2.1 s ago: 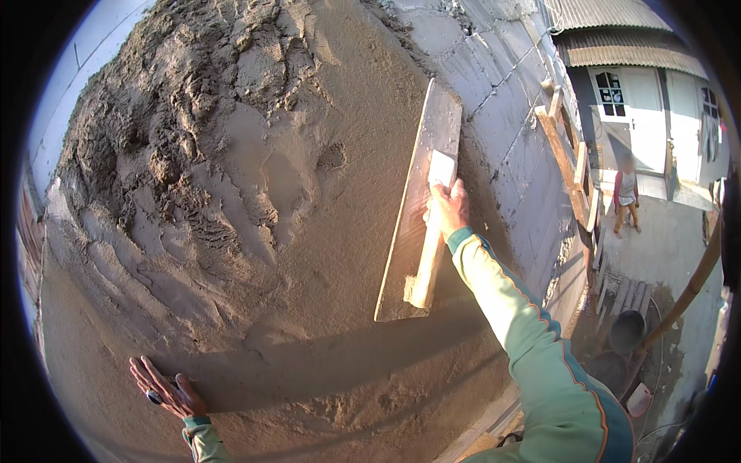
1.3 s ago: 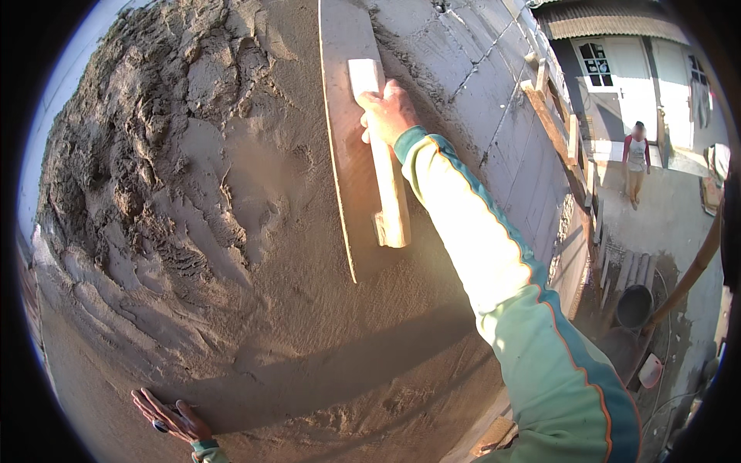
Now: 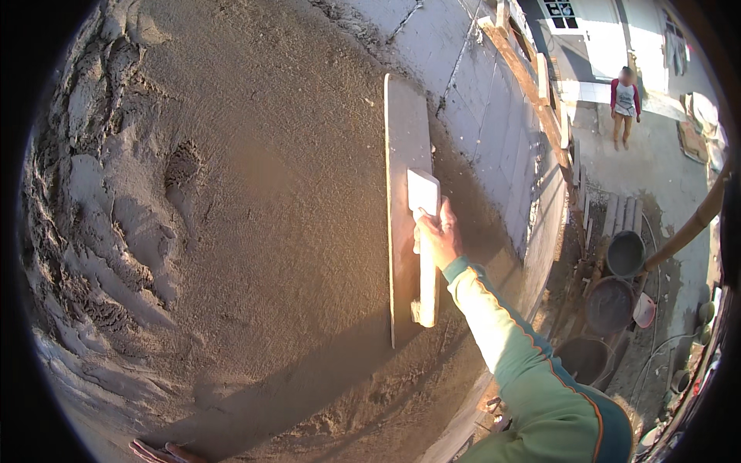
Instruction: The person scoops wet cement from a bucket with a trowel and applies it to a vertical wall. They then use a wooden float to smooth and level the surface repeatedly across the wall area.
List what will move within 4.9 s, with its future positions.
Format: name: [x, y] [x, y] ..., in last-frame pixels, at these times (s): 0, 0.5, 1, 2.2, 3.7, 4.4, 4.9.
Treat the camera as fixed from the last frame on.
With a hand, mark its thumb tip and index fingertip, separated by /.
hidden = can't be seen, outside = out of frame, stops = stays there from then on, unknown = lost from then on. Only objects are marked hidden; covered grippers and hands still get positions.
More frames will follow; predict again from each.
wooden float: [410, 208] [410, 266] [237, 150] [437, 164] [441, 265] [430, 215] [409, 189]
right hand: [417, 210]/[420, 203] [427, 250]/[427, 247] [222, 130]/[249, 111] [436, 138]/[447, 136] [445, 250]/[453, 246] [429, 218]/[440, 210] [413, 184]/[425, 180]

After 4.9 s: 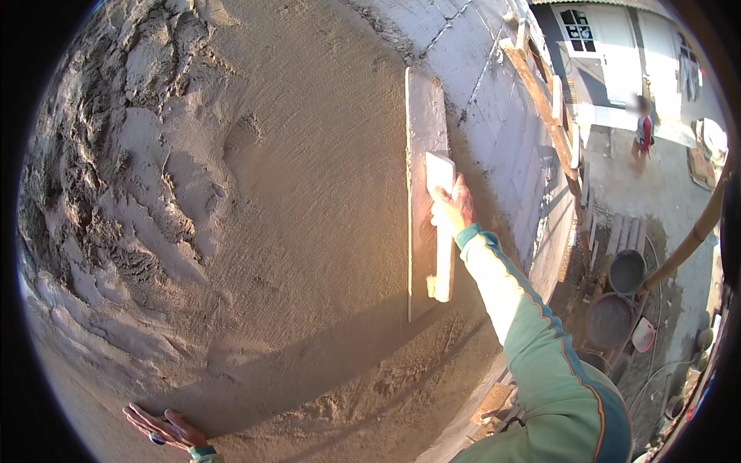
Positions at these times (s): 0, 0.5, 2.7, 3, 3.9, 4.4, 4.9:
wooden float: [428, 191] [400, 148] [478, 218] [485, 285] [485, 242] [475, 179] [493, 271]
right hand: [433, 187]/[443, 184] [400, 142]/[417, 138] [482, 197]/[486, 197] [493, 262]/[492, 265] [492, 222]/[489, 217] [482, 154]/[482, 154] [499, 246]/[495, 247]

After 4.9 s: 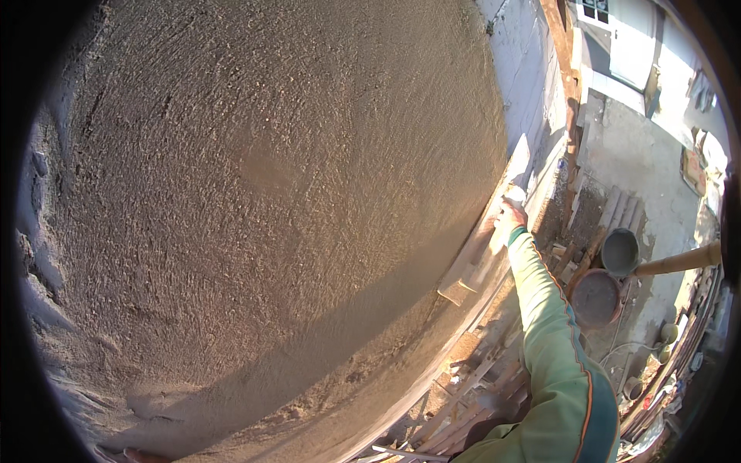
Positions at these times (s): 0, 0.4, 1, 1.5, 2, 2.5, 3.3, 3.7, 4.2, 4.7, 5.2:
wooden float: [489, 226] [486, 138] [340, 1] [419, 295] [447, 269] [458, 242] [408, 335] [416, 324] [285, 315] [394, 288] outside
right hand: [500, 197]/[495, 198] [501, 110]/[500, 110] outside [426, 291]/[432, 277] [466, 252]/[463, 253] [471, 238]/[468, 241] [428, 320]/[420, 324] [429, 315]/[430, 313] [312, 369]/[342, 349] [415, 271]/[421, 264] outside

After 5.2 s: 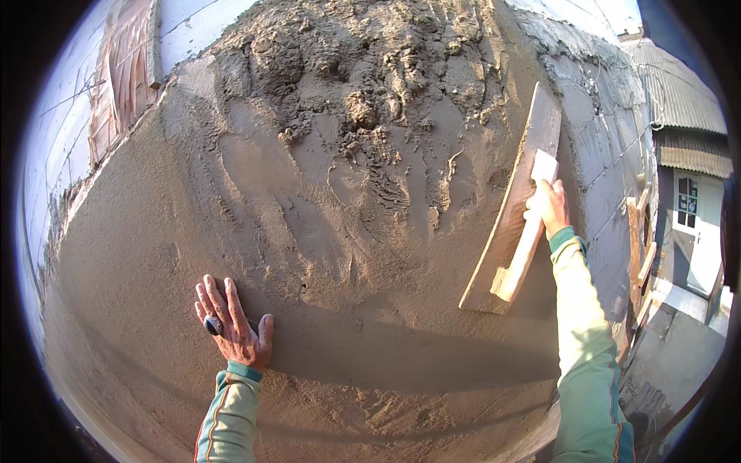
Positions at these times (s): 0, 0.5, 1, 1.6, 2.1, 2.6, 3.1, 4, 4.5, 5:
wooden float: [519, 203] [361, 243] [283, 166] [338, 367] [395, 445] outside outside outside outside outside
left hand: [269, 313]/[228, 279] [275, 321]/[233, 279] [332, 425]/[289, 386] outside outside outside outside outside outside outside
right hand: [539, 181]/[538, 187] [366, 262]/[396, 246] [243, 133]/[277, 115] [350, 406]/[368, 404] [383, 458]/[396, 453] outside outside outside outside outside

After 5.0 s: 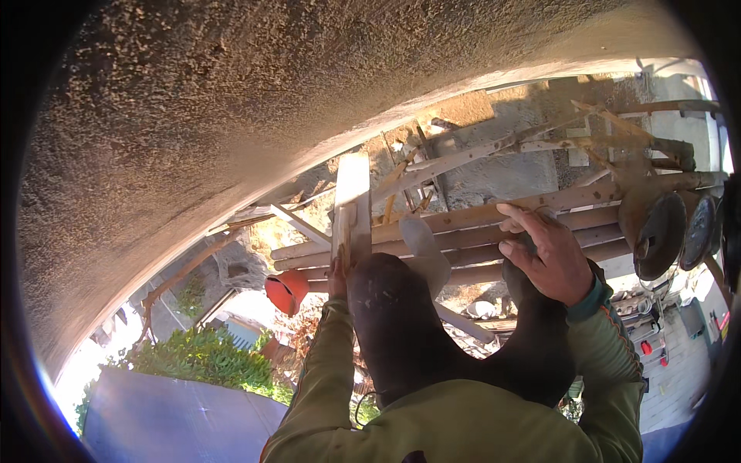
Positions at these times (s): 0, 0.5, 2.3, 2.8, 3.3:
wooden float: [351, 231] [345, 232] [311, 269] stops
left hand: [351, 269]/[342, 253] [363, 269]/[348, 266] [88, 268]/[55, 301] unknown
right hand: [504, 253]/[506, 211] [499, 262]/[488, 221] [492, 257]/[497, 212] [592, 312]/[619, 283] [621, 248]/[613, 241]

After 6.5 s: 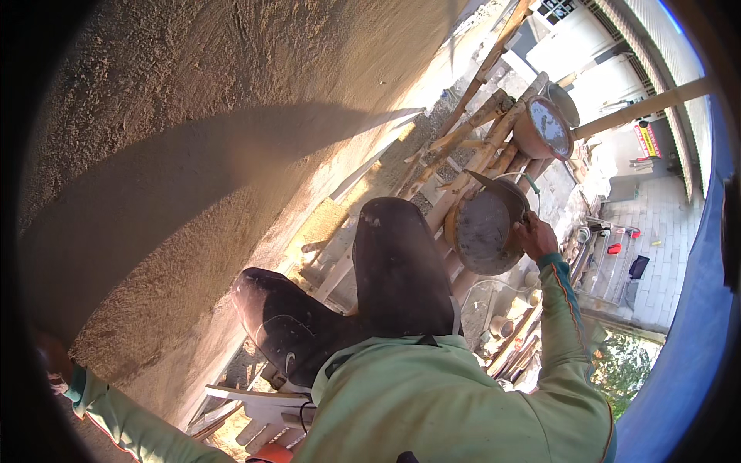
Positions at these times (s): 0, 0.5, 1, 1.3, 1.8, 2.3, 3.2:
metal trowel with wooden handle: [504, 194] [493, 237] [484, 233] [501, 200] [668, 233] [503, 204] [516, 206]
right hand: [518, 223]/[527, 224] [490, 251]/[495, 262] [489, 249]/[482, 259] [504, 218]/[490, 217] [651, 196]/[654, 180] [494, 233]/[497, 233] [517, 225]/[505, 222]

